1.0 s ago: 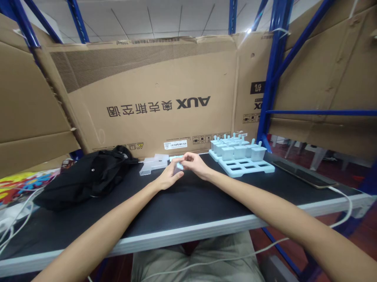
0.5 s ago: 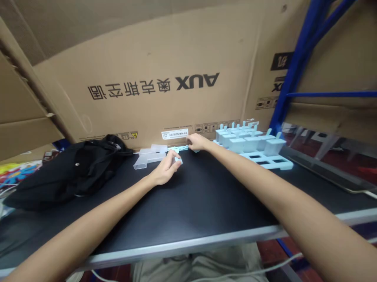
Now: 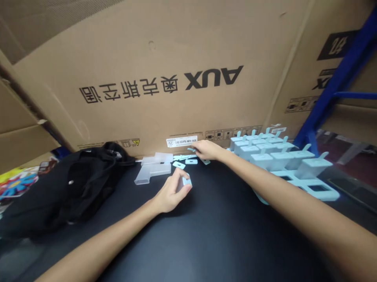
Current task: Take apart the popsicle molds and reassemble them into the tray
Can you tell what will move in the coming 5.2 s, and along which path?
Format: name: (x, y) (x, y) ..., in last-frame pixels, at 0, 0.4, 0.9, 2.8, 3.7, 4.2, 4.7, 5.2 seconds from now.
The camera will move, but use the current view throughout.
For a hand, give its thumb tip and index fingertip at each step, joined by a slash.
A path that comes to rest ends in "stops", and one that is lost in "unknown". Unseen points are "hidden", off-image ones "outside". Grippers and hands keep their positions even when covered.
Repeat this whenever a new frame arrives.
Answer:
translucent popsicle mold cup: (186, 184) (188, 183) (188, 177) hidden (338, 191) stops
light blue slotted mold lid: (187, 181) (189, 168) (188, 166) hidden (345, 182) stops
light blue popsicle stick: (192, 150) (195, 148) (190, 160) hidden (354, 174) stops
translucent popsicle mold cup: (160, 168) (160, 168) (160, 168) (160, 168) (187, 172) (192, 186) (198, 168) (196, 175)
left hand: (190, 186)/(187, 180) (189, 179)/(188, 163) (190, 180)/(188, 162) (154, 185)/(148, 171) (159, 179)/(160, 169) (175, 177)/(180, 175) (167, 173)/(173, 171) (188, 199)/(186, 178)
right hand: (198, 151)/(195, 151) (193, 155)/(190, 147) (187, 170)/(182, 154) unknown

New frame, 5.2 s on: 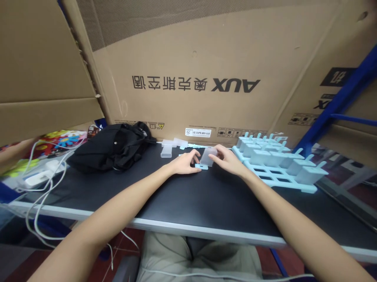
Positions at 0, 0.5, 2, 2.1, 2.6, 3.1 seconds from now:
translucent popsicle mold cup: (208, 157) (203, 159) (192, 159) (192, 158) (198, 159) (199, 161)
light blue slotted mold lid: (201, 167) (202, 167) (194, 150) (194, 149) (199, 151) (200, 152)
left hand: (201, 172)/(200, 158) (199, 171)/(198, 158) (197, 154)/(196, 149) (198, 157)/(199, 149) (200, 160)/(201, 149) (203, 163)/(202, 145)
right hand: (210, 156)/(213, 156) (205, 158)/(200, 150) (198, 149)/(196, 146) (200, 148)/(198, 146) (214, 149)/(213, 144) (203, 149)/(204, 150)

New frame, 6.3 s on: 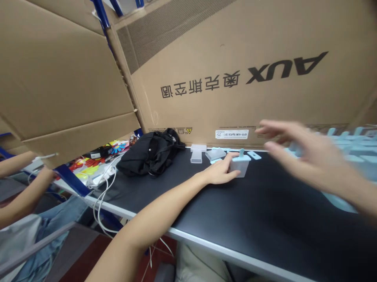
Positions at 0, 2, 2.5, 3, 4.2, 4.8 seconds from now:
translucent popsicle mold cup: (239, 168) outside outside outside outside outside
light blue slotted mold lid: (241, 158) outside hidden hidden outside outside
light blue popsicle stick: (242, 153) outside hidden hidden outside outside
translucent popsicle mold cup: (215, 154) (215, 154) (215, 154) (215, 154) (224, 159) (224, 157)
light blue slotted mold lid: (254, 155) (254, 155) (254, 155) (254, 155) (260, 161) (233, 154)
right hand: (266, 147)/(262, 129) outside outside outside (262, 163)/(262, 159) (235, 154)/(233, 160)

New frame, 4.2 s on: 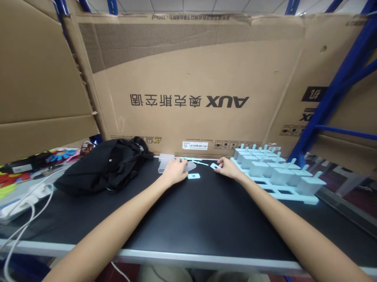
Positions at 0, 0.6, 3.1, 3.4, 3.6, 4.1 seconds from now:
translucent popsicle mold cup: (188, 166) (188, 165) (191, 177) (191, 174) (186, 169) (188, 168)
light blue slotted mold lid: (215, 167) (194, 162) (196, 176) (196, 174) (188, 166) (185, 158)
left hand: (186, 170)/(186, 164) (195, 170)/(193, 153) (198, 180)/(197, 175) (197, 177)/(196, 175) (192, 169)/(192, 168) (187, 164)/(186, 157)
right hand: (217, 169)/(217, 165) (196, 162)/(195, 167) unknown

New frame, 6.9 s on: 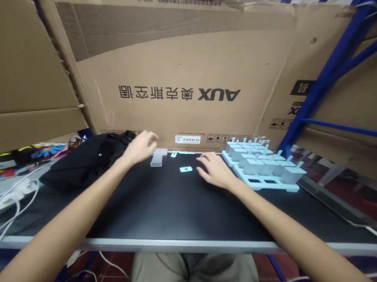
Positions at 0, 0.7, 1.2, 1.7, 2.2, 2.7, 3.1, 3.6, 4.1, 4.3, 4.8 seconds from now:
translucent popsicle mold cup: (157, 160) (167, 167) (168, 168) (168, 169) (170, 171) (175, 172) (176, 174) (174, 176) (172, 177) (169, 172) (167, 173)
light blue slotted mold lid: (186, 169) (186, 169) (186, 169) (186, 169) (190, 168) (184, 172) (181, 174) (179, 176) (175, 177) (173, 172) (171, 173)
right hand: (201, 167)/(198, 160) (252, 154)/(249, 150) (256, 172)/(251, 162) (252, 174)/(254, 162) (190, 171)/(190, 170) (185, 177)/(188, 175) (179, 177)/(183, 176) (177, 178)/(183, 176) (176, 172)/(180, 174) (185, 157)/(185, 159) (188, 156)/(186, 154)

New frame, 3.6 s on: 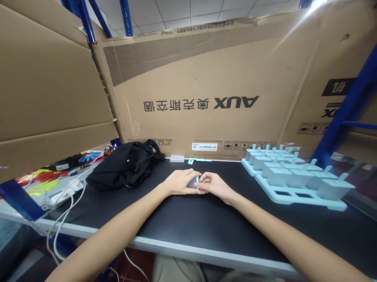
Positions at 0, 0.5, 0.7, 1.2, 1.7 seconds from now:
translucent popsicle mold cup: (193, 183) (190, 184) (187, 179) (185, 179) (184, 176)
light blue slotted mold lid: (197, 183) (194, 183) (191, 179) (189, 180) (187, 175)
left hand: (200, 193)/(201, 177) (195, 190)/(198, 179) (193, 186)/(194, 176) (192, 185)/(190, 179) (192, 180)/(191, 174)
right hand: (195, 185)/(201, 183) (194, 178)/(198, 181) (202, 164)/(202, 166) (205, 163)/(202, 161) (207, 166)/(206, 163)

